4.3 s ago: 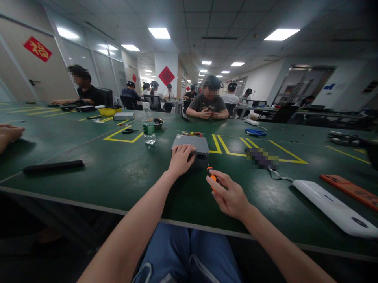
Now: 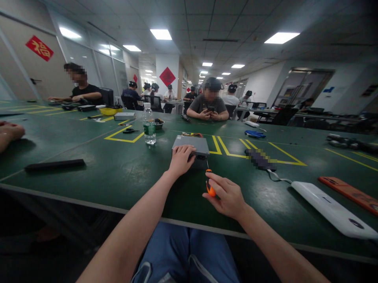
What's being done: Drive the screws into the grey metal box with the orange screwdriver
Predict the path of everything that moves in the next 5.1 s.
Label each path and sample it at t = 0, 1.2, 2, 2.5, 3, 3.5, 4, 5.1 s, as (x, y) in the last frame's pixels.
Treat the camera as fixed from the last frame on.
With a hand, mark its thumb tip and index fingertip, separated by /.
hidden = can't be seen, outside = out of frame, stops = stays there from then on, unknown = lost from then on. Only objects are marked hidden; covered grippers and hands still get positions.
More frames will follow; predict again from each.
orange and black screwdriver: (210, 178) (207, 180) (201, 179) (199, 178) (205, 178) (200, 176) (197, 175) (197, 178)
left hand: (194, 156)/(196, 151) (194, 156)/(196, 151) (194, 156)/(197, 151) (193, 158)/(197, 151) (200, 163)/(200, 164) (192, 160)/(199, 155) (192, 159)/(196, 150) (191, 159)/(196, 150)
right hand: (206, 195)/(206, 184) (205, 197)/(204, 188) (202, 198)/(198, 186) (195, 196)/(192, 183) (203, 189)/(204, 180) (198, 190)/(198, 184) (194, 190)/(193, 182) (193, 195)/(193, 182)

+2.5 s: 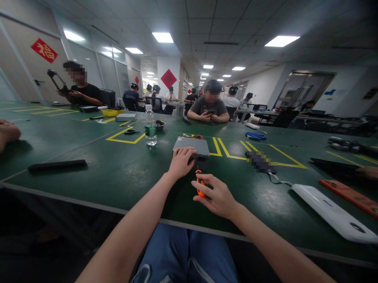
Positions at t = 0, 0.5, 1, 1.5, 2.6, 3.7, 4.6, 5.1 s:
left hand: (194, 160)/(197, 153) (201, 165)/(201, 166) (193, 162)/(200, 157) (192, 160)/(197, 152) stops
right hand: (195, 198)/(193, 185) (203, 191)/(204, 182) (199, 191)/(199, 186) (195, 191)/(194, 184) (194, 196)/(193, 184) (193, 198)/(193, 189) (193, 198)/(192, 186) (194, 197)/(192, 185)

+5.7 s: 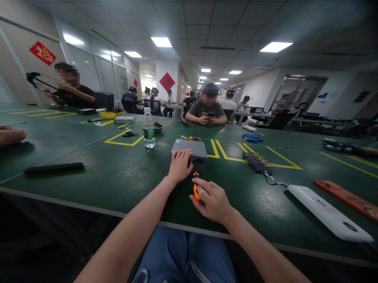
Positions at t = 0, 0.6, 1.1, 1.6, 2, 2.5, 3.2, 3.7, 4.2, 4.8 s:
right hand: (192, 198)/(193, 192) (193, 193)/(196, 189) (199, 189)/(196, 187) (197, 188)/(192, 186) (196, 189)/(193, 183) (195, 190)/(192, 184) (194, 190)/(191, 182) (194, 192)/(190, 183) (192, 194)/(187, 184) (193, 193)/(187, 185)

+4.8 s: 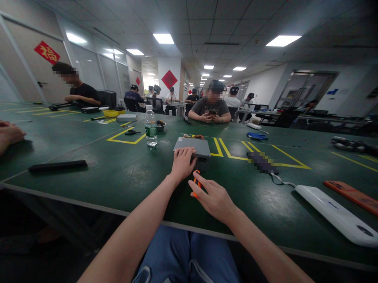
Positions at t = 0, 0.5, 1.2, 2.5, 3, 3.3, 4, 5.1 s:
orange and black screwdriver: (197, 179) (198, 179) (205, 181) (207, 177) (206, 179) (205, 178) (198, 180) (201, 180)
right hand: (196, 193)/(190, 184) (196, 191)/(193, 181) (199, 185)/(202, 183) (201, 186)/(202, 183) (203, 185)/(200, 183) (203, 184)/(198, 179) (194, 197)/(193, 184) (197, 193)/(194, 184)

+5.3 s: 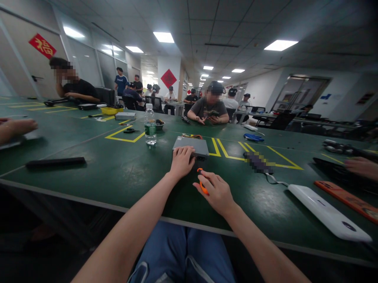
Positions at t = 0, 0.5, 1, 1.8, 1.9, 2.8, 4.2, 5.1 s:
orange and black screwdriver: (201, 178) (207, 181) (216, 180) (212, 182) (213, 180) (210, 180) (215, 178) (214, 177)
right hand: (198, 184)/(198, 179) (205, 184)/(205, 182) (213, 182)/(214, 181) (209, 187)/(209, 180) (210, 186)/(211, 179) (209, 188)/(207, 183) (215, 182)/(215, 178) (213, 183)/(214, 180)

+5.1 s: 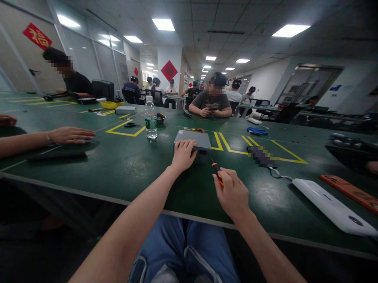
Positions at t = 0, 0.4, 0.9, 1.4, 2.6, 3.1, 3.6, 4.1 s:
orange and black screwdriver: (217, 171) (217, 170) (218, 170) (217, 171) (218, 169) (215, 172) (207, 171) (204, 171)
right hand: (216, 177)/(217, 174) (217, 177)/(217, 173) (217, 176)/(218, 172) (215, 176)/(218, 172) (219, 176)/(218, 173) (214, 178)/(214, 173) (207, 177)/(208, 174) (205, 178)/(204, 173)

